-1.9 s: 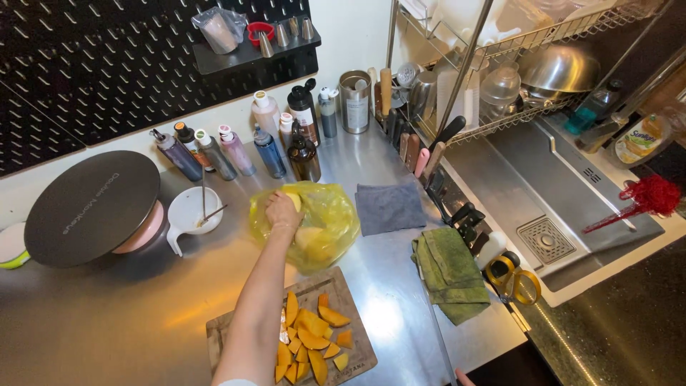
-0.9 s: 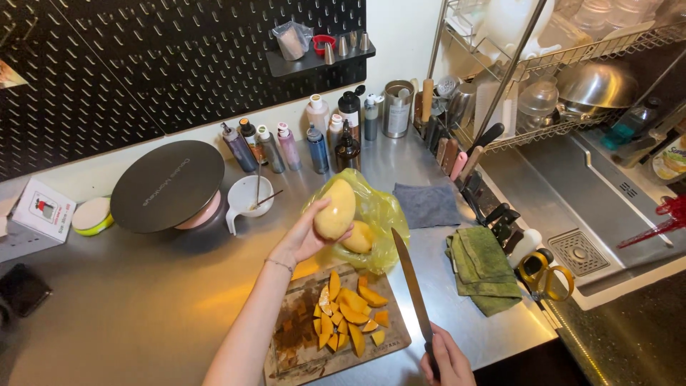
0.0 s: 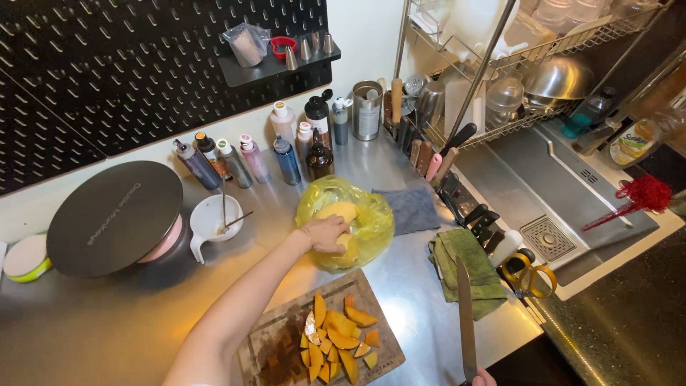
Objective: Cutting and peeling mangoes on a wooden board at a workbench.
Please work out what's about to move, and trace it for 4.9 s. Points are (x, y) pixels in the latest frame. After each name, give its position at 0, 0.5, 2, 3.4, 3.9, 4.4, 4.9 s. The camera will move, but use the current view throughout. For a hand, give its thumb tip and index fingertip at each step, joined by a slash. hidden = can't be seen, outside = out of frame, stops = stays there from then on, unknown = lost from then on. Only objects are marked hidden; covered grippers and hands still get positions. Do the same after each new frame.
long kitchen knife with black handle: (467, 327) (443, 313) outside outside outside outside outside
yellow peeled mango: (341, 250) (335, 237) outside outside outside outside outside
left hand: (343, 241)/(346, 225) (333, 253)/(333, 223) outside outside outside outside outside
right hand: (464, 370)/(454, 356) (460, 365)/(451, 351) outside outside outside outside outside

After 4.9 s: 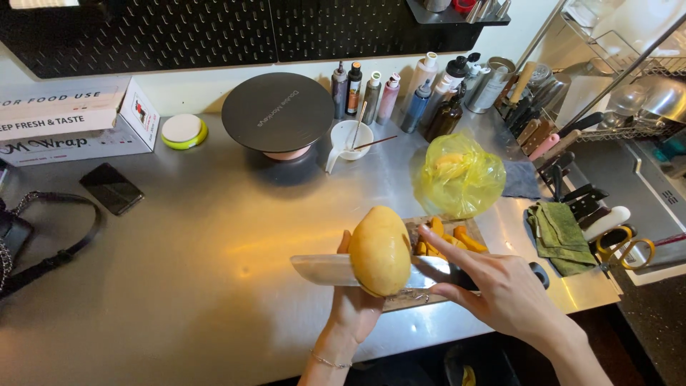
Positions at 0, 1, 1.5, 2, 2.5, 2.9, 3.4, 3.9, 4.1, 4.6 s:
long kitchen knife with black handle: (416, 273) (429, 265) (433, 257) (430, 240) (427, 221) (428, 216) (449, 212) (479, 173) (460, 226) (469, 260)
yellow peeled mango: (379, 251) (391, 254) (382, 246) (383, 241) (383, 234) (384, 228) (414, 224) (420, 264) (393, 246) (410, 245)
left hand: (342, 245)/(365, 237) (363, 273)/(387, 256) (353, 237)/(376, 221) (364, 226)/(382, 207) (352, 219)/(378, 205) (351, 248)/(395, 220) (381, 249)/(432, 222) (437, 290)/(410, 265) (413, 261)/(375, 247) (324, 230)/(319, 236)
right hand: (434, 291)/(426, 228) (448, 288)/(446, 229) (455, 278)/(457, 222) (448, 259)/(453, 204) (449, 244)/(459, 186) (453, 240)/(480, 179) (475, 237)/(520, 177) (489, 210)/(523, 185) (475, 262)/(499, 246) (479, 295)/(480, 283)

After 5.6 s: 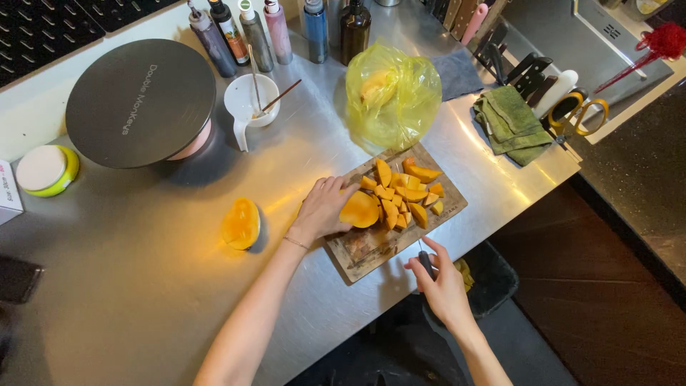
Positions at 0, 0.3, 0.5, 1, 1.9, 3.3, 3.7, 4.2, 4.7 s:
long kitchen knife with black handle: (417, 238) (386, 237) (376, 233) (375, 235) (378, 248) (379, 256) (361, 251) (342, 228) (387, 281)
yellow peeled mango: (358, 210) (349, 221) (347, 224) (348, 223) (343, 225) stops
left hand: (352, 231)/(358, 185) (353, 241)/(337, 205) (353, 241)/(335, 205) (353, 242)/(334, 204) (348, 247)/(330, 207) (343, 250)/(325, 210) (342, 249)/(327, 216) stops
right hand: (411, 264)/(423, 238) (397, 270)/(410, 269) (391, 268)/(409, 277) (388, 269)/(407, 280) (390, 279)/(408, 287) (397, 299)/(414, 303) (373, 283)/(395, 293) (357, 261)/(375, 262) (407, 323)/(428, 331)

